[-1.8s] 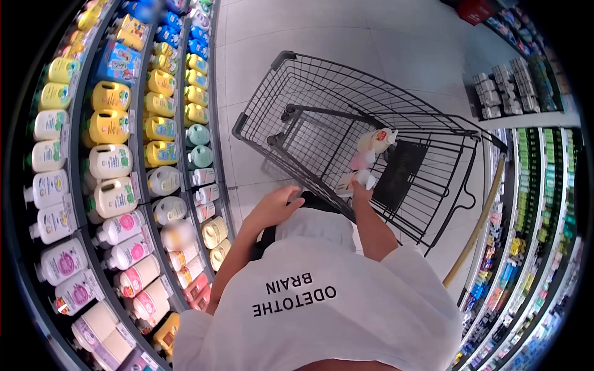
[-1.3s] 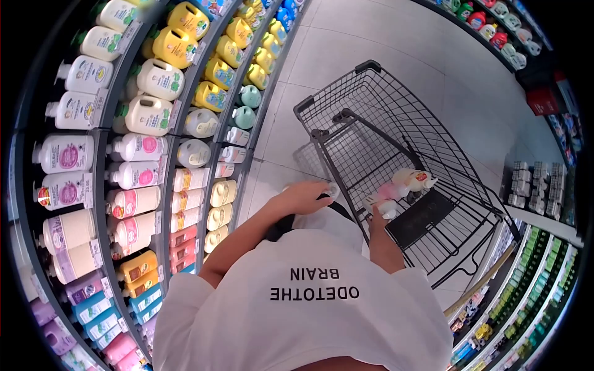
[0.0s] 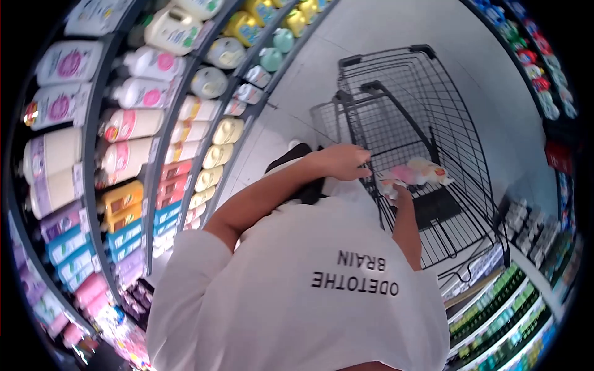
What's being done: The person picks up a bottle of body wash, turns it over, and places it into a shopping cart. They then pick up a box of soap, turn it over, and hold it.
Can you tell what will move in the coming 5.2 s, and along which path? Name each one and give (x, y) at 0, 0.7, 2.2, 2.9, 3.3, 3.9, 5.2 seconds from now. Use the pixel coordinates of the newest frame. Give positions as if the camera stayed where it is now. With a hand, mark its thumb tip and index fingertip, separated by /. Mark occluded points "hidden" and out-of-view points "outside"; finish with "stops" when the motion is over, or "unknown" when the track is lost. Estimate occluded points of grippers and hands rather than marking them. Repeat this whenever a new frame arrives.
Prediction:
wire shopping cart: (413, 158) (413, 158) (425, 213) (444, 244) (438, 205) (445, 214) (483, 81)
left hand: (366, 174)/(364, 162) (367, 191)/(364, 179) (330, 272)/(332, 260) (444, 352)/(448, 351) (463, 323)/(469, 325) (441, 279)/(445, 271) (481, 145)/(469, 139)
right hand: (393, 183)/(393, 182) (395, 177)/(397, 182) (406, 258)/(413, 254) (482, 294)/(483, 291) (471, 248)/(477, 246) (457, 243)/(463, 238) (498, 162)/(495, 156)

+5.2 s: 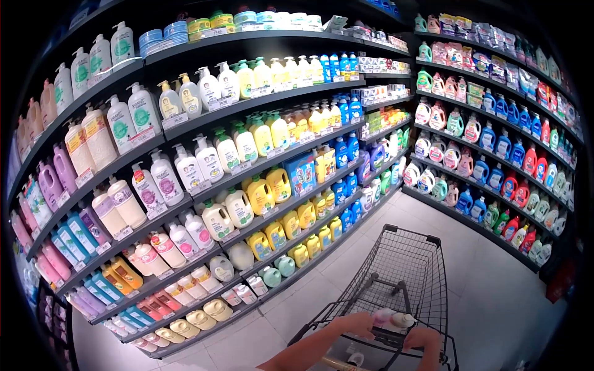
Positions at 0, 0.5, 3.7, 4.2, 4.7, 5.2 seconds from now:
wire shopping cart: (394, 292) (419, 253) hidden hidden (449, 173) (451, 178)
left hand: (370, 338)/(360, 335) (408, 295)/(397, 293) unknown
right hand: (406, 350)/(406, 347) (437, 301)/(436, 302) unknown

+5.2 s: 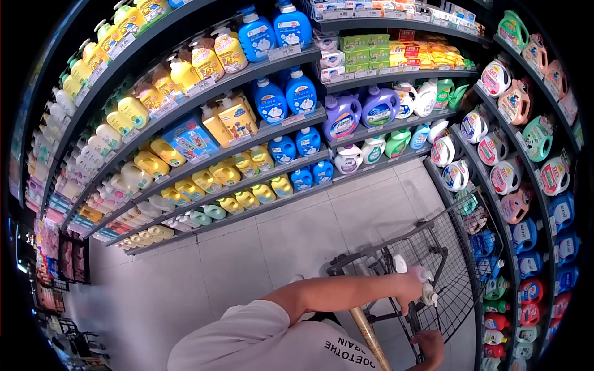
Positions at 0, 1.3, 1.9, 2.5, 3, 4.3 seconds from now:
wire shopping cart: (418, 278) (464, 248) (449, 235) (451, 235) (454, 232) (469, 75)
left hand: (401, 315)/(404, 298) (433, 285)/(433, 271) (393, 188)/(397, 181) (317, 139)/(317, 135) (324, 143)/(326, 142) (398, 116)/(395, 117)
right hand: (417, 340)/(417, 338) (440, 317)/(439, 317) (438, 314)/(443, 318) (448, 307)/(448, 315) (452, 302)/(455, 312) (420, 69)/(422, 59)

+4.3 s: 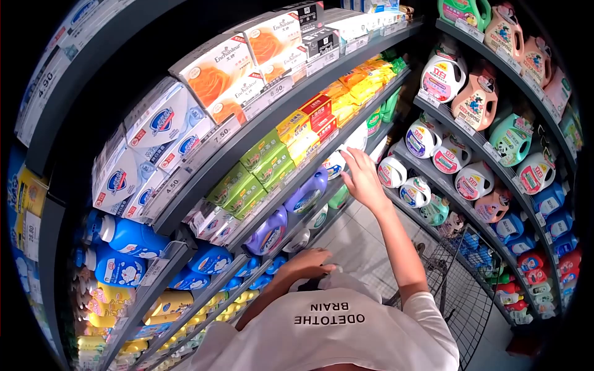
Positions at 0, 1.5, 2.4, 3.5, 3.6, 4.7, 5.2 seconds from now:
yellow soap box: (291, 125) (291, 125) (361, 228) (370, 218) (369, 219) (372, 232) (382, 228)
left hand: (332, 268)/(329, 257) (316, 251)/(313, 240) (359, 247)/(355, 198) (368, 232)/(349, 191) (367, 234)/(345, 192) (370, 257)/(348, 211) (362, 249)/(353, 211)
right hand: (345, 173)/(345, 152) (314, 140)/(304, 133) (373, 214)/(371, 212) (397, 220)/(388, 200) (397, 222)/(388, 201) (397, 220)/(378, 208) (409, 226)/(396, 207)

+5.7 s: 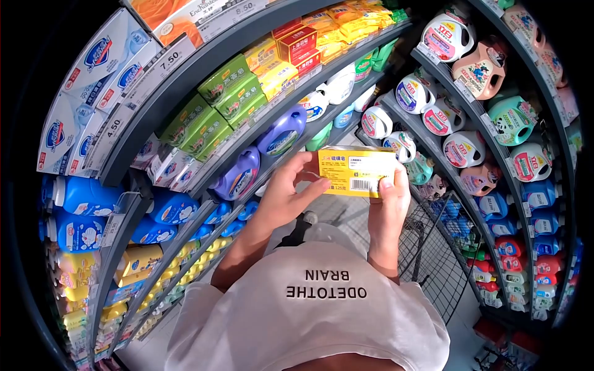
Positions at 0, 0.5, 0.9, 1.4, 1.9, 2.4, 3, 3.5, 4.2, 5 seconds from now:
left hand: (328, 184)/(327, 159) (329, 177)/(332, 158) (324, 173)/(330, 157) (321, 170)/(326, 154) (306, 161)/(318, 154) (309, 166)/(318, 157) (311, 175)/(317, 161) (312, 170)/(320, 161) (318, 173)/(322, 161) (320, 173)/(324, 161)
right hand: (385, 180)/(384, 157) (389, 174)/(381, 153) (385, 173)/(379, 151) (382, 170)/(376, 150) (379, 170)/(373, 150) (379, 173)/(373, 153) (382, 177)/(372, 155) stops

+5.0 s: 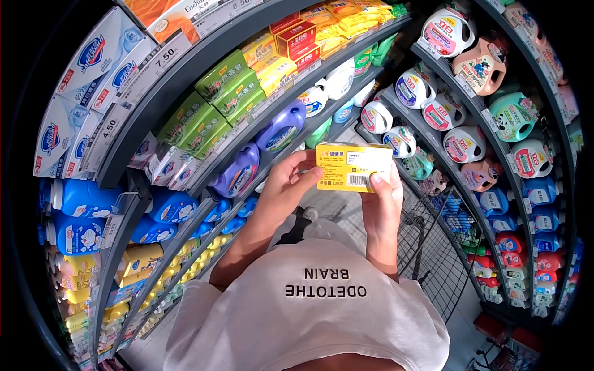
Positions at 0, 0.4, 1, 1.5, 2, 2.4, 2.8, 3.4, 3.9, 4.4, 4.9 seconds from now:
left hand: (321, 171)/(325, 158) (321, 170)/(325, 157) (322, 173)/(323, 156) (320, 175)/(322, 154) (326, 182)/(323, 156) (319, 172)/(323, 157) (311, 165)/(321, 156) (312, 166)/(323, 155) (318, 168)/(328, 157) (323, 166)/(329, 156) (309, 163)/(317, 156)

